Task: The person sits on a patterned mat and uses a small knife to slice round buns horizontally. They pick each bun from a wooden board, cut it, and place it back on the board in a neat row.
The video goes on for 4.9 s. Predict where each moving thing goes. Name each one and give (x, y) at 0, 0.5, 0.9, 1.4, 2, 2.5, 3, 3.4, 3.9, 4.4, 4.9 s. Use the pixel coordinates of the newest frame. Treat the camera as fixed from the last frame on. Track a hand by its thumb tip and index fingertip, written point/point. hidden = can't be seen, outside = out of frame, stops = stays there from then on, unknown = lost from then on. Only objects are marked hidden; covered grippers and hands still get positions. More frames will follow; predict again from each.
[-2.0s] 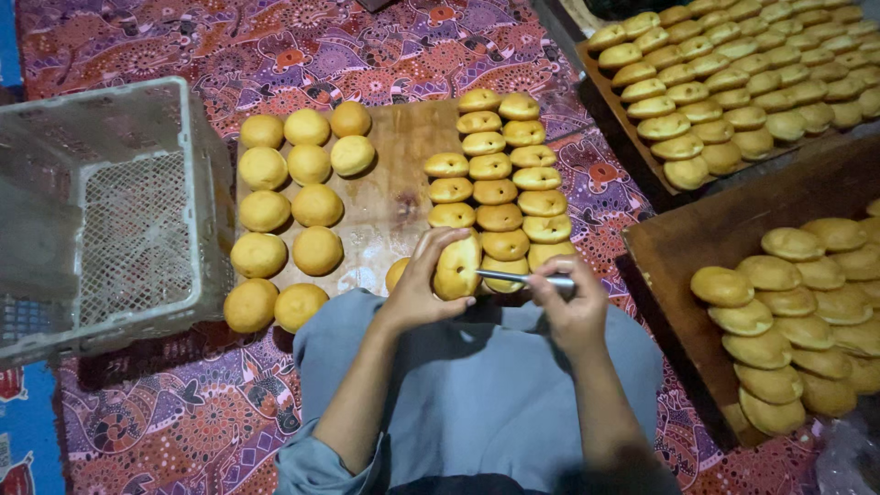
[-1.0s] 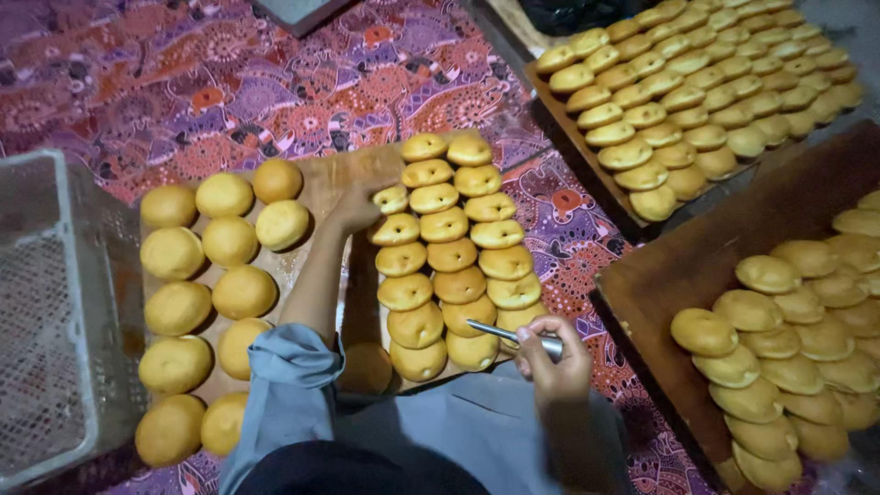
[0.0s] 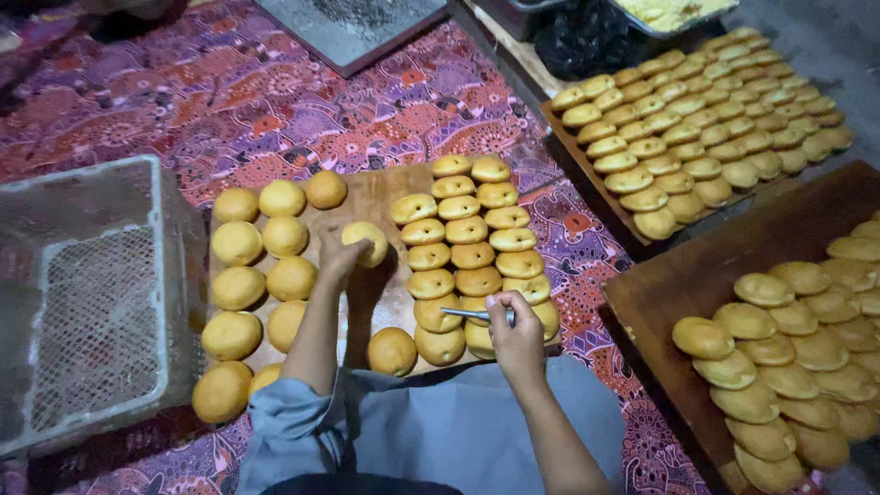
small metal knife: (478, 315) (460, 337) (461, 353) (464, 355) (471, 353) (467, 346) (463, 339) (460, 333) (480, 316) (474, 319) (462, 320)
pale yellow bun: (363, 243) (391, 298) (403, 334) (430, 345) (433, 356) (441, 357) (439, 359) (423, 331) (399, 327) (396, 326) (383, 322)
left hand: (369, 239)/(338, 223) (379, 301)/(366, 272) (379, 309)/(376, 307) (419, 323)/(424, 303) (433, 326)/(439, 315) (438, 325)/(447, 319) (418, 322)/(435, 317) (426, 352)/(421, 298) (392, 345)/(408, 308) (399, 354)/(400, 303) (378, 241)/(370, 228)
right hand: (488, 299)/(488, 308) (469, 330)/(469, 331) (471, 344)/(476, 347) (468, 333)/(472, 344) (458, 332)/(466, 343) (463, 329)/(469, 345) (454, 330)/(462, 346) (472, 305)/(474, 312) (490, 290)/(492, 304) (482, 295)/(486, 309) (469, 296)/(472, 306)

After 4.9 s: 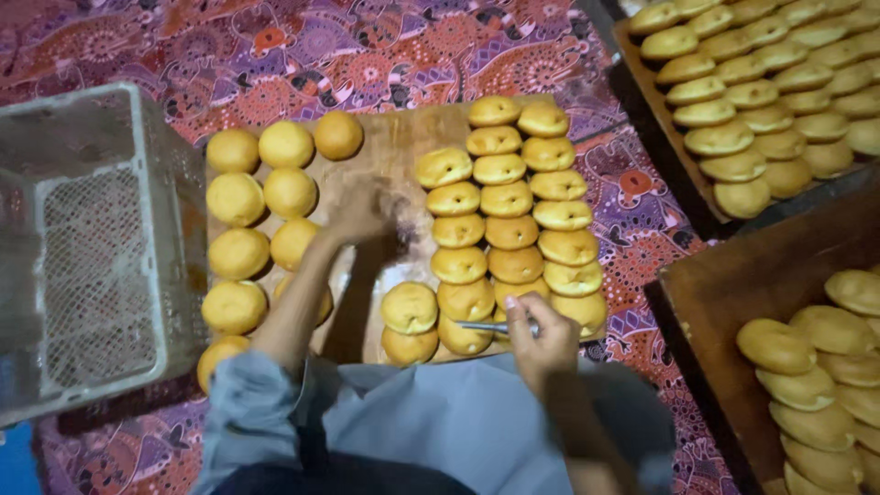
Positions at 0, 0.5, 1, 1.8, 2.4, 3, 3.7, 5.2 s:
small metal knife: (499, 327) (487, 310) (532, 305) (513, 365) (496, 357) (502, 358) hidden (590, 324)
golden brown bun: (337, 135) (368, 128) (451, 280) (447, 326) (456, 361) (460, 369) (459, 369) (411, 190)
left hand: (401, 205)/(392, 188) (379, 146)/(352, 121) (435, 269)/(433, 232) (428, 295)/(440, 275) (468, 328)/(474, 307) (469, 317)/(478, 304) (463, 313)/(475, 307) (413, 211)/(413, 160)
right hand: (509, 301)/(511, 310) (499, 285)/(500, 296) (540, 307)/(542, 305) (523, 362)/(536, 369) (485, 345)/(494, 354) (485, 338)/(494, 355) (482, 327)/(492, 346) (629, 303)/(610, 312)

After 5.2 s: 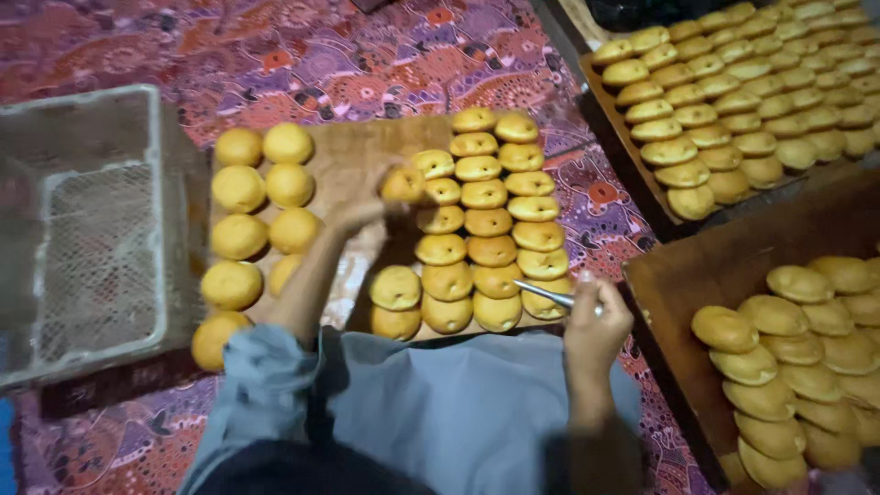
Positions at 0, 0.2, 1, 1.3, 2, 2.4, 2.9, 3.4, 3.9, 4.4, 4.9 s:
small metal knife: (555, 296) (540, 277) (482, 261) (487, 264) (491, 285) (466, 308) (448, 332) (465, 327) (470, 313) hidden hidden
golden brown bun: (403, 187) (408, 138) (433, 144) (423, 154) stops
golden yellow bun: (286, 276) (286, 276) (286, 276) (286, 276) (319, 283) (397, 303) (404, 321) (423, 331) (427, 326) (431, 322) (433, 322)
left hand: (404, 211)/(405, 167) (402, 166)/(407, 133) (410, 136)/(419, 135) (366, 148)/(366, 147) (339, 283)/(301, 263) (375, 271)/(384, 257) (397, 282)/(406, 271) (417, 276)/(437, 277) (423, 279)/(436, 280) stops
right hand: (586, 274)/(572, 285) (562, 256)/(556, 264) (498, 236)/(498, 252) (505, 243)/(502, 255) (508, 260)/(505, 273) (472, 307)/(473, 307) (457, 320)/(465, 329) (451, 306)/(455, 317) (450, 297)/(454, 307) (456, 290)/(459, 299) (453, 289)/(461, 307)

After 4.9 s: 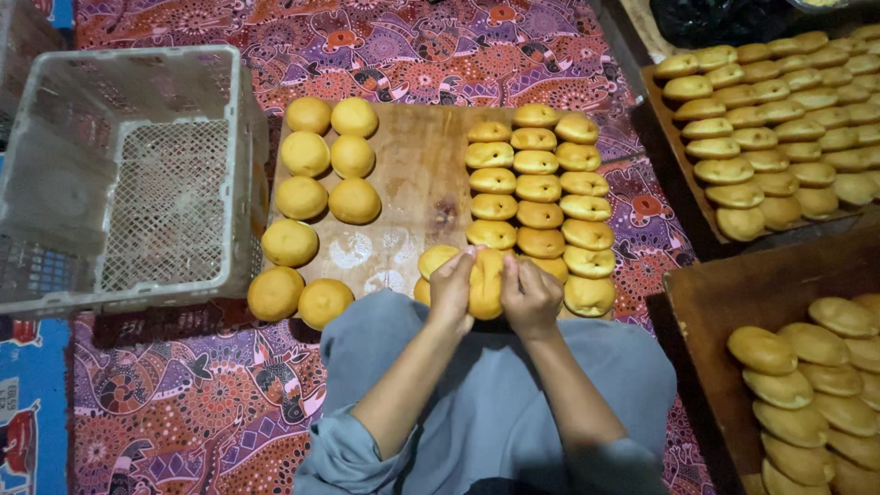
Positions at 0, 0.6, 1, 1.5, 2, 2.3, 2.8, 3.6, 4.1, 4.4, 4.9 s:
small metal knife: hidden (543, 278) (575, 284) (553, 248) (531, 263) (515, 275) (484, 279) (498, 287) (486, 281) (562, 277) (557, 265)
golden yellow bun: (487, 283) (481, 263) (474, 218) (510, 176) (494, 235) (477, 250) (458, 261) (453, 262) (458, 265) (462, 242) (486, 108)
left hand: (469, 252)/(484, 249) (488, 301)/(485, 235) (448, 256)/(472, 204) (479, 220)/(506, 166) (506, 279)/(485, 214) (483, 288)/(469, 222) (468, 293)/(455, 227) (472, 294)/(455, 225) (465, 295)/(461, 233) (461, 274)/(465, 220) (476, 116)/(479, 96)
right hand: (507, 258)/(511, 276) (567, 255)/(560, 269) (602, 262)/(587, 280) (557, 252)/(567, 249) (533, 264)/(545, 262) (518, 280)/(529, 276) (487, 289)/(494, 281) (504, 286)/(514, 286) (482, 269)/(489, 272) (587, 263)/(582, 277) (574, 249)/(574, 259)

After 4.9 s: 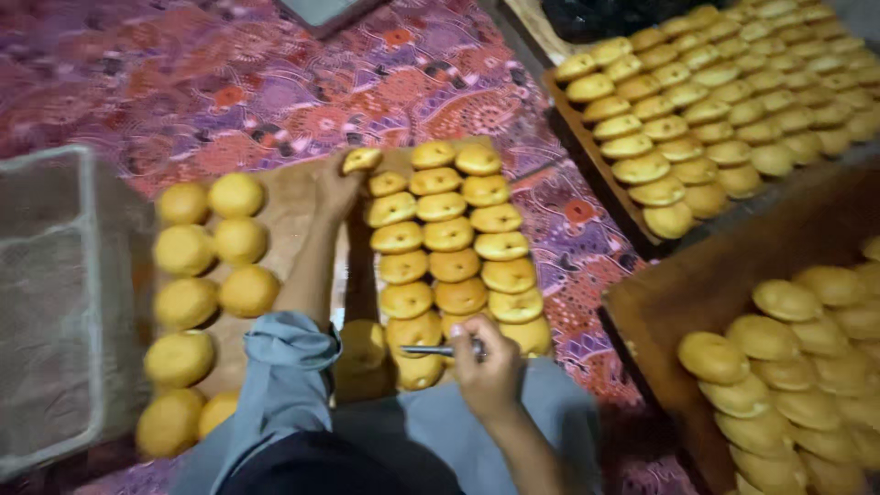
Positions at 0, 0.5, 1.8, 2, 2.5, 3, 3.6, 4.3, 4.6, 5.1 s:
small metal knife: (443, 349) (442, 338) (374, 420) (377, 400) (390, 396) (365, 416) (374, 410) (388, 388) (381, 380) (384, 368)
golden yellow bun: (217, 414) (217, 414) (247, 422) (248, 411) (287, 412) (289, 410) (335, 411) (339, 421) (334, 409) (329, 404)
left hand: (358, 168)/(356, 145) (355, 171)/(348, 134) (269, 408)/(250, 384) (243, 388)/(246, 360) (278, 377)/(280, 338) (273, 367)/(275, 355) (326, 356)/(344, 343) (339, 358)/(356, 347) (331, 356)/(350, 343) (362, 380)/(348, 344)
right hand: (457, 327)/(461, 337) (454, 314)/(458, 328) (385, 422)/(385, 405) (378, 400)/(382, 390) (396, 394)/(398, 392) (376, 411)/(380, 407) (369, 383)/(381, 397) (364, 374)/(372, 384) (365, 358)/(371, 362) (370, 351)/(373, 351)

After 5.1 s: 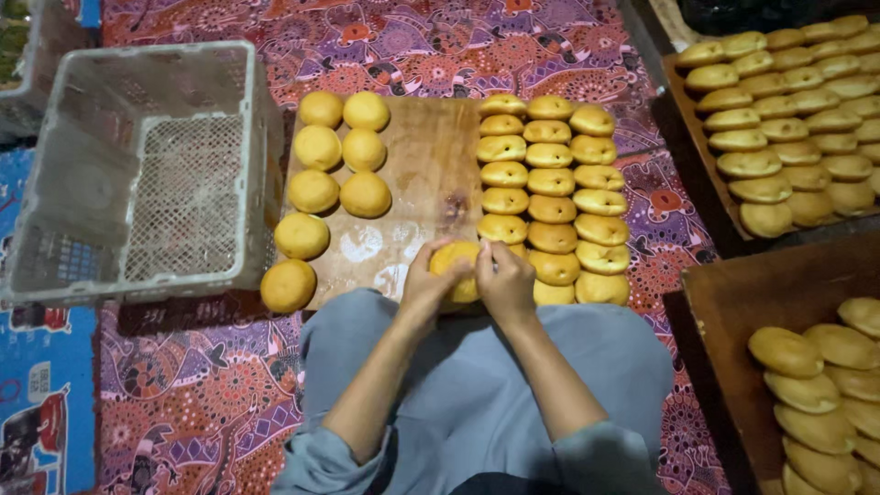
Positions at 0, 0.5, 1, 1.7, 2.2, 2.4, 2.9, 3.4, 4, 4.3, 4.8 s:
small metal knife: (494, 264) (550, 244) (548, 241) (504, 248) (479, 285) (488, 275) (500, 274) (502, 264) (504, 254) (505, 249) (552, 235)
golden yellow bun: (458, 268) (444, 223) (452, 228) stops
golden yellow bun: (364, 194) (364, 194) (364, 194) (424, 227) (447, 275) (458, 275) (471, 277) (473, 278) (470, 275) (475, 250) (455, 216)
left hand: (473, 269)/(458, 242) (428, 238)/(454, 210) (397, 186)/(398, 182) (406, 208)/(409, 194) (444, 247)/(448, 236) (454, 249)/(461, 238) (460, 251)/(465, 239) (465, 248)/(471, 239) (460, 246)/(464, 238) (483, 284)/(474, 223) (446, 225)/(465, 203)
right hand: (486, 245)/(486, 248) (574, 225)/(564, 242) (569, 216)/(563, 239) (510, 246)/(512, 246) (467, 274)/(479, 282) (490, 258)/(494, 270) (506, 255)/(508, 268) (496, 244)/(500, 263) (487, 240)/(490, 253) (508, 228)/(513, 242) (572, 212)/(567, 231)

